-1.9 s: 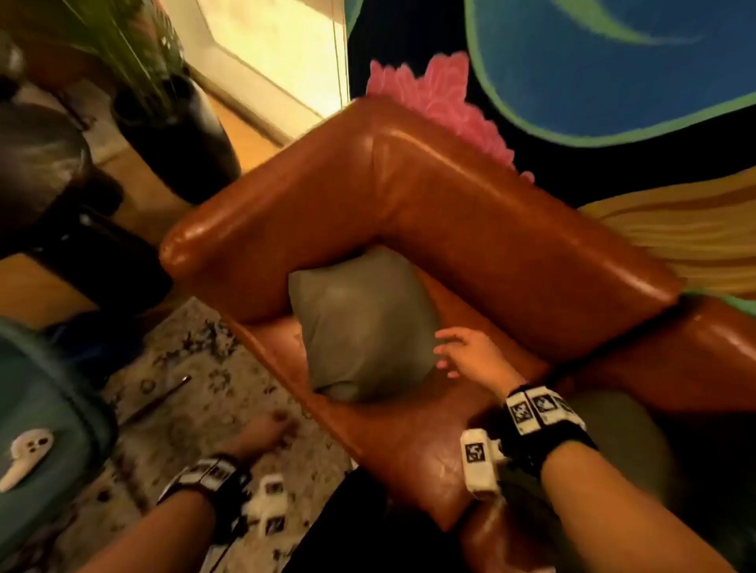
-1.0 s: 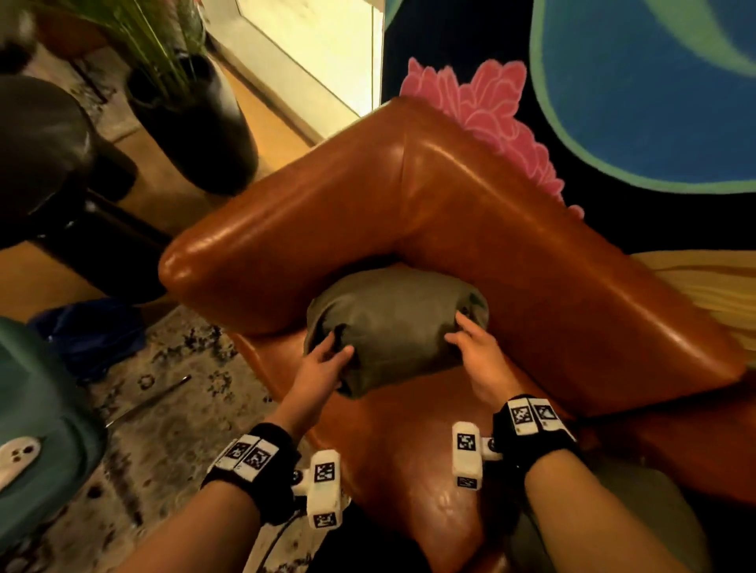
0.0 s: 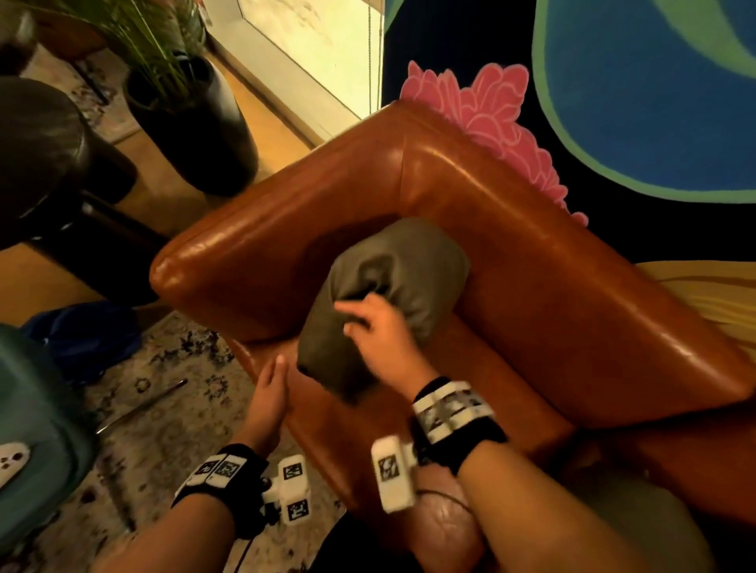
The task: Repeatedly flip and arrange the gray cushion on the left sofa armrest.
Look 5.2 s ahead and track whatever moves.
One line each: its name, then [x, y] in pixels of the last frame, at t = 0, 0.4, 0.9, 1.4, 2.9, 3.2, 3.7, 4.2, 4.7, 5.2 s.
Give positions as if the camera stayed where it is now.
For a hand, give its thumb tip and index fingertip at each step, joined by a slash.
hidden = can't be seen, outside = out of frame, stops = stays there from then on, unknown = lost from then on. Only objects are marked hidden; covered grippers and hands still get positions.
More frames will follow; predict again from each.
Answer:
gray cushion: [384, 295] [369, 315] [361, 301] [344, 310] hidden hidden [306, 286] stops
green cushion: hidden hidden hidden hidden outside [640, 556] [472, 370] [470, 378] [458, 373] [419, 319]
left hand: [287, 350]/[290, 351] [325, 348]/[316, 331] [286, 310]/[287, 316] [273, 304]/[241, 287] outside outside [545, 306]/[553, 344] [483, 306]/[475, 298] [489, 306]/[511, 285] [608, 445]/[618, 446]
right hand: [349, 326]/[335, 306] [410, 269]/[427, 261] [421, 267]/[435, 265] [416, 326]/[433, 292] outside outside [719, 424]/[665, 445] [585, 365]/[565, 382] [551, 377]/[576, 357] [676, 541]/[707, 511]

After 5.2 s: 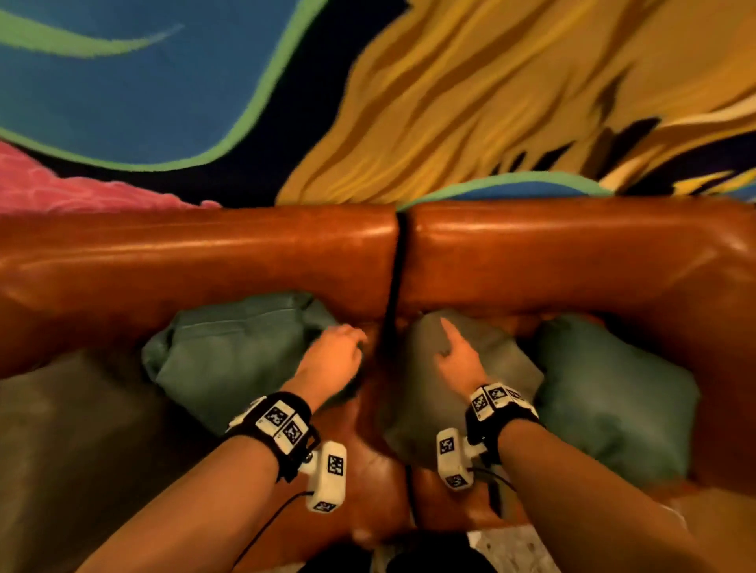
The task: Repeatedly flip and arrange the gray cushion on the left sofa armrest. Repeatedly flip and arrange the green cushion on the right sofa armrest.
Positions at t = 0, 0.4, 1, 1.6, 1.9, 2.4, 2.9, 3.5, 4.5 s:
green cushion: [614, 399] [638, 411] [709, 400] outside outside outside outside outside hidden
gray cushion: [449, 384] [449, 384] [449, 384] [449, 384] [449, 384] [473, 392] [529, 402] [563, 338] hidden
left hand: [354, 352]/[365, 343] [566, 436]/[570, 437] [675, 355]/[636, 369] outside/[746, 300] [718, 393]/[729, 356] [516, 448]/[461, 429] [519, 386]/[500, 409] [526, 309]/[526, 319] outside
right hand: [438, 359]/[441, 322] [685, 460]/[698, 457] [728, 409]/[718, 424] outside outside [564, 405]/[547, 381] [576, 347]/[572, 360] [630, 312]/[625, 324] [260, 391]/[236, 379]

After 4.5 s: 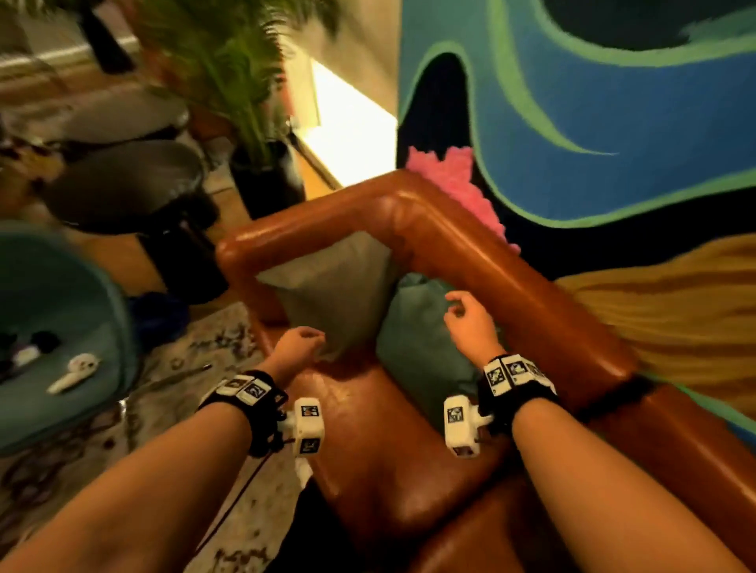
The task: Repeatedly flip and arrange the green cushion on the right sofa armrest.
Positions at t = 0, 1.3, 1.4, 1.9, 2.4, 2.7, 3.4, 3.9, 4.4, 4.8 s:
gray cushion: [337, 293] [331, 314] [332, 321] [336, 318] [331, 312] [327, 307] [341, 305] [333, 313] [329, 288] [340, 303]
left hand: [324, 343]/[327, 342] [254, 293]/[255, 293] [248, 305]/[249, 304] [260, 304]/[259, 308] [254, 303]/[252, 307] [243, 299]/[243, 303] [254, 259]/[262, 281] [249, 285]/[255, 300] [223, 255]/[232, 283] [257, 271]/[257, 293]
right hand: [448, 319]/[445, 304] [371, 243]/[368, 243] [396, 216]/[392, 214] [378, 254]/[386, 251] [374, 232]/[375, 242] [347, 237]/[352, 232] [394, 236]/[395, 232] [371, 251]/[393, 237] [373, 209]/[376, 214] [394, 240]/[401, 237]

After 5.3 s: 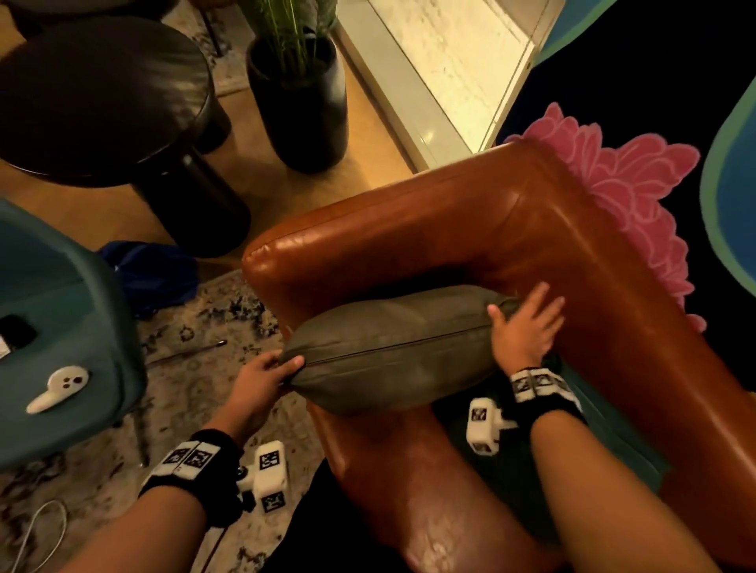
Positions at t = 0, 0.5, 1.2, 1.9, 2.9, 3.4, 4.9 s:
gray cushion: [396, 348] [397, 337] [399, 337] [385, 350] [410, 334] [401, 350] [423, 333]
left hand: [302, 363]/[303, 360] [277, 358]/[275, 354] [316, 344]/[311, 361] [276, 328]/[266, 358] [291, 311]/[298, 342] [320, 351]/[313, 364] [334, 330]/[318, 366]
right hand: [492, 308]/[531, 297] [494, 267]/[515, 285] [497, 291]/[490, 289] [476, 284]/[465, 296] [528, 260]/[532, 283] [496, 296]/[527, 285] [534, 281]/[534, 291]

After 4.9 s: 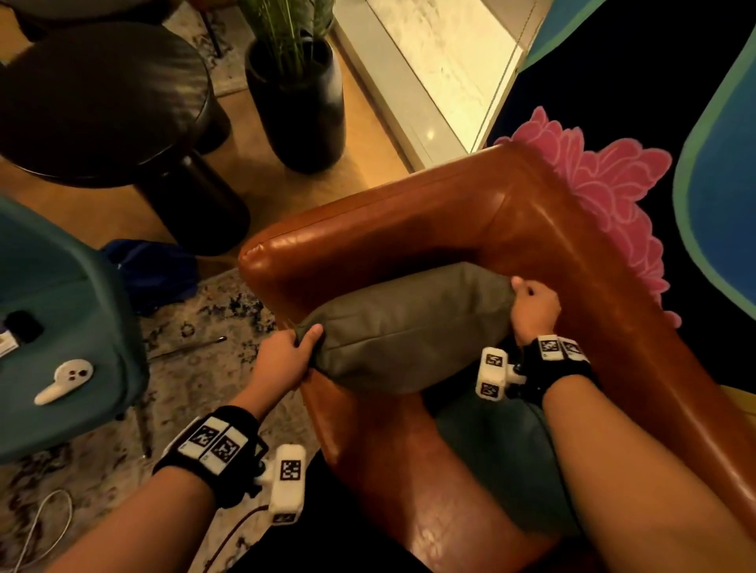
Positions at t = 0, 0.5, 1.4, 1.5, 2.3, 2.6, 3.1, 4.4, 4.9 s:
gray cushion: [408, 328] [416, 326] [403, 319] [398, 318] [405, 313] [417, 316] [413, 323] [378, 332] [378, 328]
left hand: [323, 324]/[308, 358] [334, 310]/[321, 337] [297, 312]/[308, 338] [280, 308]/[289, 339] [327, 336]/[331, 336] [344, 351]/[344, 345] [328, 312]/[328, 316] [275, 307]/[277, 335] [257, 281]/[253, 320]
right hand: [514, 279]/[516, 289] [517, 278]/[523, 263] [507, 267]/[510, 279] [515, 263]/[519, 276] [474, 265]/[467, 265] [491, 270]/[482, 267] [513, 285]/[514, 289] [474, 285]/[471, 300] [490, 288]/[493, 289]

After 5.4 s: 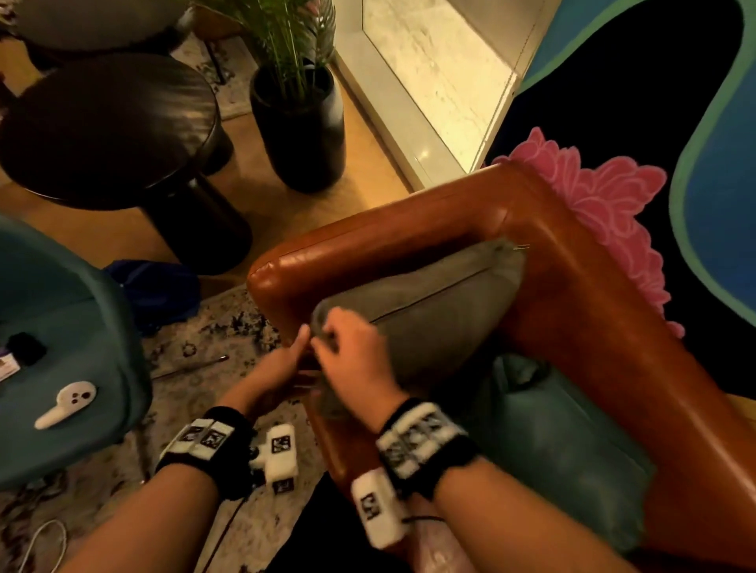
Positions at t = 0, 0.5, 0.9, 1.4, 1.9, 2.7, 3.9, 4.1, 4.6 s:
gray cushion: [425, 317] [383, 354] [410, 338] [413, 342] [445, 329] [418, 330] [423, 332] [430, 326] [423, 324]
left hand: [311, 333]/[322, 363] [305, 380]/[305, 387] [326, 391]/[321, 396] [388, 298]/[400, 299] [416, 294]/[418, 299] [331, 359]/[325, 362] [352, 360]/[348, 361] [355, 351]/[355, 348] [343, 347]/[345, 347]
right hand: [318, 339]/[326, 338] [477, 281]/[496, 280] [503, 259]/[504, 271] [463, 372]/[458, 368] [442, 362]/[420, 357] [491, 286]/[486, 282] [464, 302]/[482, 271] [513, 269]/[524, 268] [516, 261]/[505, 275]

